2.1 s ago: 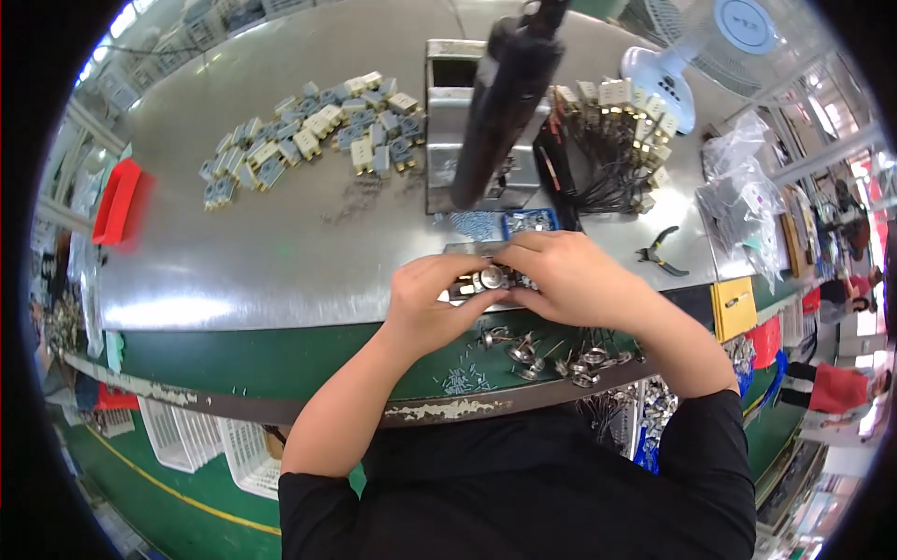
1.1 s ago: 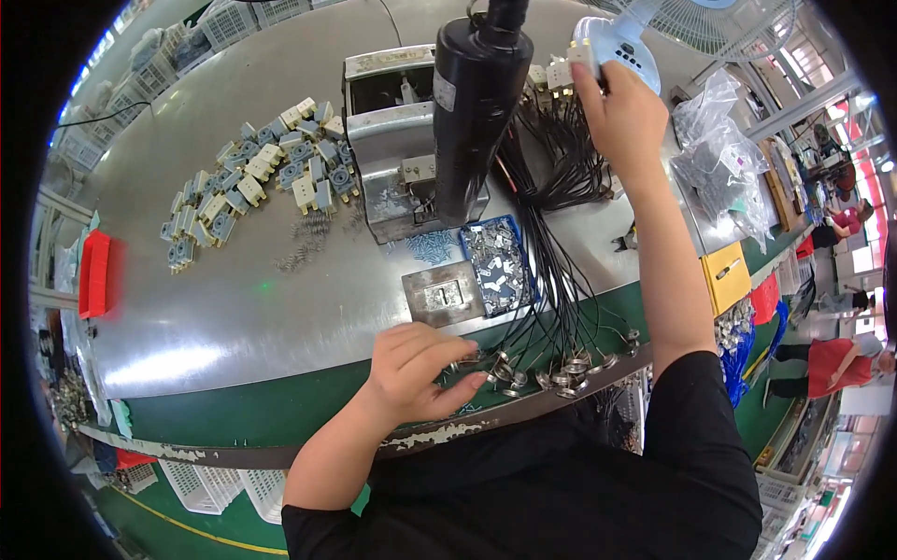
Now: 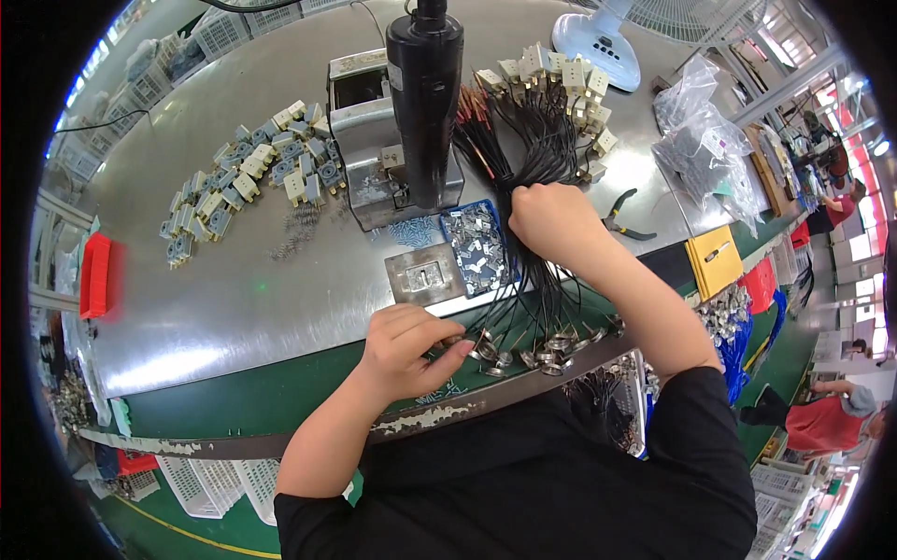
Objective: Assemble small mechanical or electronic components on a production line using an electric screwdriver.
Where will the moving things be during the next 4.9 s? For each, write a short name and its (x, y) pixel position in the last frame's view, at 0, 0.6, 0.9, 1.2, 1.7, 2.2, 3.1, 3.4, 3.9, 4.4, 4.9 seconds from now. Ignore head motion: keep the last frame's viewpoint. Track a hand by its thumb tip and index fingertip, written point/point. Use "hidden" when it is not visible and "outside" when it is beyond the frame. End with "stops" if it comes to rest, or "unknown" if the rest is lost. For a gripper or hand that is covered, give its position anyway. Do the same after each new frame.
round metal cap with black lead: hidden hidden hidden (564, 320) (565, 311) (557, 308) (402, 282) (379, 267) (404, 281) (411, 314) (422, 289)
left hand: (466, 340)/(457, 333) (465, 332)/(454, 331) (464, 332)/(455, 330) (468, 339)/(461, 335) (546, 374)/(555, 337) (544, 367)/(545, 330) (427, 288)/(413, 263) (393, 266)/(385, 241) (396, 282)/(428, 260) (425, 352)/(412, 303) (432, 306)/(415, 284)
right hand: (516, 210)/(530, 212) (512, 210)/(524, 209) (526, 198)/(529, 213) (562, 294)/(550, 281) (566, 267)/(559, 255) (587, 240)/(579, 235) (483, 270)/(476, 245) (434, 272)/(420, 260) (445, 268)/(437, 264) (438, 306)/(442, 295) (434, 275)/(427, 263)

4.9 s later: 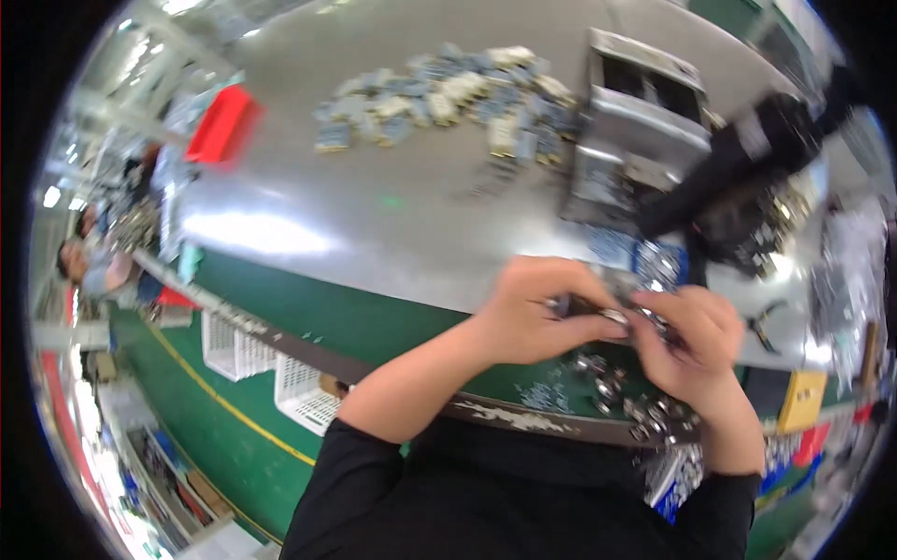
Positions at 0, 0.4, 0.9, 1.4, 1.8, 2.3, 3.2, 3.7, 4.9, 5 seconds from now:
round metal cap with black lead: (611, 316) (630, 301) (621, 311) (617, 293) (618, 313) (622, 281) (622, 299) (601, 320) (702, 302) (720, 302)
grey and cream thermostat housing: (526, 146) (526, 146) (526, 146) (526, 146) (526, 146) (526, 146) (526, 146) (529, 146) (576, 279) (583, 283)
left hand: (607, 334)/(606, 307) (607, 290)/(616, 281) (609, 301)/(630, 324) (615, 304)/(624, 288) (614, 334)/(626, 327) (625, 296)/(628, 291) (599, 298)/(604, 288) (537, 155)/(513, 146) (580, 300)/(571, 252) (582, 301)/(581, 257)
right hand: (629, 309)/(637, 300) (639, 326)/(634, 282) (659, 327)/(642, 301) (653, 320)/(633, 287) (653, 334)/(631, 306) (650, 305)/(629, 261) (655, 320)/(642, 283) (658, 314)/(661, 307) (696, 292)/(690, 265) (702, 285)/(696, 263)

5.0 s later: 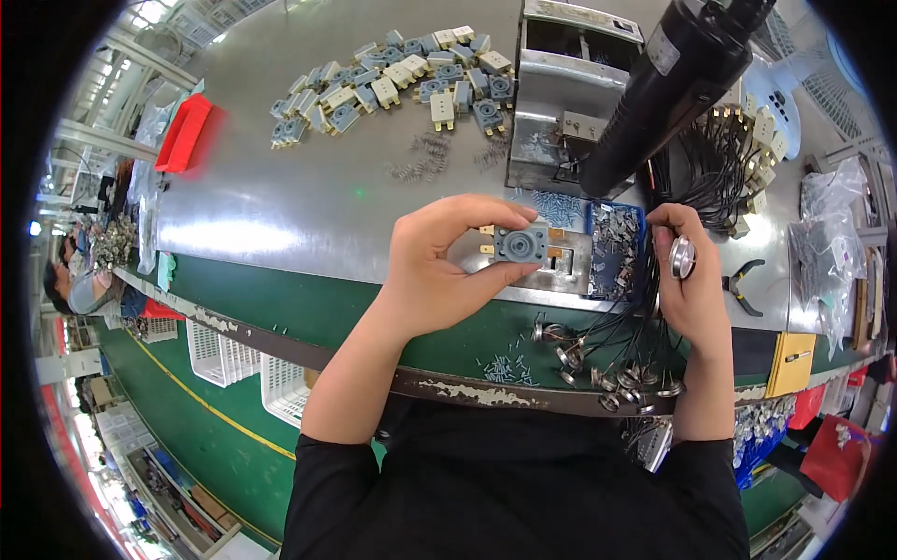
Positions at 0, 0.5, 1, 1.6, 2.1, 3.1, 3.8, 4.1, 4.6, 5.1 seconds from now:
round metal cap with black lead: (681, 258) (647, 270) (629, 322) (603, 299) (607, 289) (633, 229) (565, 263) (567, 262) (579, 265) (559, 260)
grey and cream thermostat housing: (520, 245) (552, 261) (555, 261) (555, 261) (555, 261) (545, 258) (546, 259) (548, 264) (557, 263) (544, 260)
left hand: (524, 265)/(515, 218) (549, 280)/(555, 255) (470, 196)/(471, 177) (480, 188)/(476, 175) (459, 182)/(462, 167) (549, 268)/(557, 252) (563, 276)/(565, 247) (575, 291)/(578, 256) (583, 289)/(584, 255) (562, 280)/(565, 250)
right hand: (660, 241)/(650, 218) (647, 246)/(645, 218) (636, 263)/(627, 243) (626, 267)/(617, 247) (634, 271)/(617, 251) (655, 264)/(650, 241) (597, 267)/(589, 252) (608, 273)/(601, 264) (631, 263)/(610, 252) (608, 247)/(588, 240)

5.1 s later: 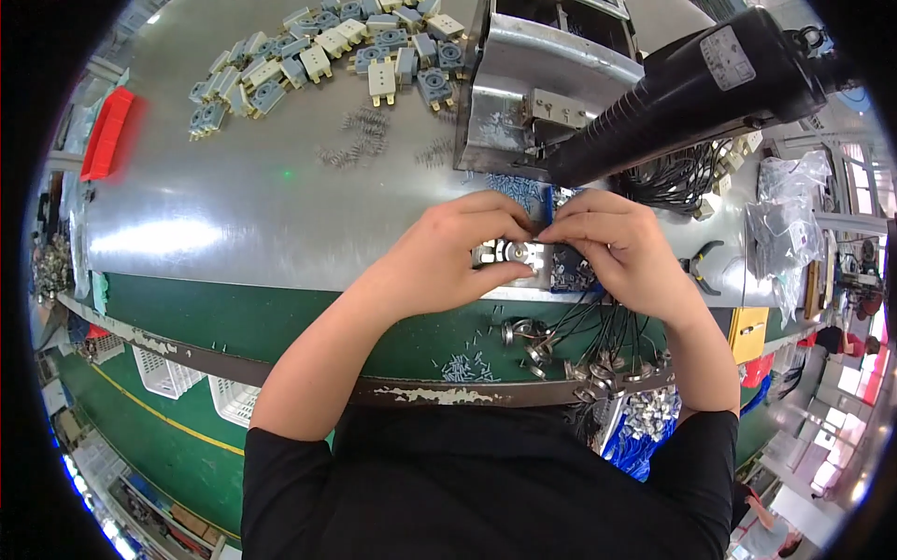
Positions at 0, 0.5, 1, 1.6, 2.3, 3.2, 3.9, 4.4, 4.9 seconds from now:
black electric screwdriver: (690, 101) (690, 101) (690, 101) (690, 101) (690, 101) (690, 101) (690, 101) (688, 91) (710, 68)
left hand: (520, 273)/(522, 241) (515, 273)/(520, 235) (519, 274)/(520, 236) (524, 271)/(517, 205) (519, 275)/(517, 221) (517, 273)/(514, 239) (516, 273)/(529, 241) stops
right hand: (572, 238)/(551, 231) (547, 240)/(550, 219) (549, 252)/(549, 234) (552, 246)/(525, 233) (546, 250)/(525, 237) (547, 241)/(541, 234) (560, 242)/(569, 236) (800, 134)/(638, 4) (843, 135)/outside

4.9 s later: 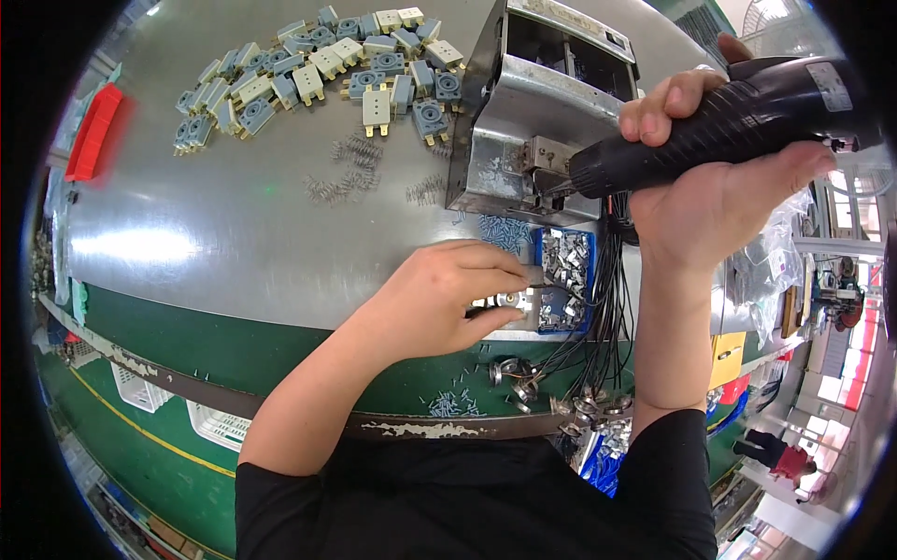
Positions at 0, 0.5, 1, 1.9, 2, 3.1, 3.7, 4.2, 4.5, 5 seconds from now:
black electric screwdriver: (718, 129) (711, 116) (705, 174) (686, 300) (684, 303) (716, 117) (700, 95) (714, 99) stops
right hand: (839, 203)/(712, 44) (829, 178)/(687, 35) (849, 226)/(658, 48) (756, 425)/(668, 207) (746, 434)/(658, 229) (800, 168)/(811, 92) (796, 195)/(788, 77) (816, 139)/(663, 12) stops

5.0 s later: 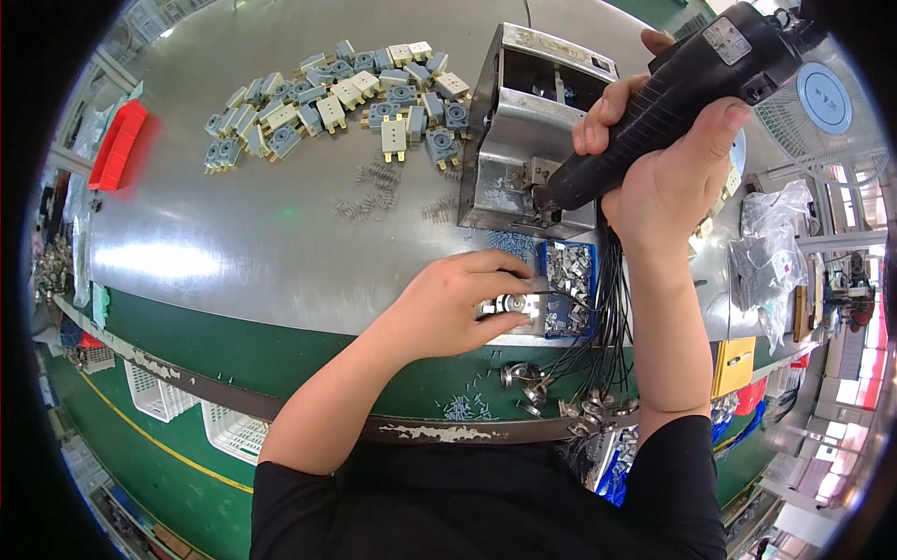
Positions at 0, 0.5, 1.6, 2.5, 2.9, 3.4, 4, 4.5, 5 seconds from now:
black electric screwdriver: (676, 109) (675, 183) (682, 202) (669, 168) (671, 225) (631, 235) (610, 281) (611, 297) (609, 214)
left hand: (516, 322)/(526, 292) (522, 303)/(518, 263) (498, 289)/(500, 279) (477, 296)/(478, 289) (520, 330)/(523, 287) (519, 319)/(512, 294) (523, 316)/(518, 290) (523, 319)/(518, 293) (529, 323)/(537, 296)
right hand: (770, 129)/(636, 39) (813, 253)/(635, 84) (801, 209)/(625, 130) (710, 234)/(585, 154) (764, 244)/(593, 194) (729, 311)/(571, 128) (728, 384)/(578, 188) (713, 402)/(566, 220) (743, 193)/(671, 124)

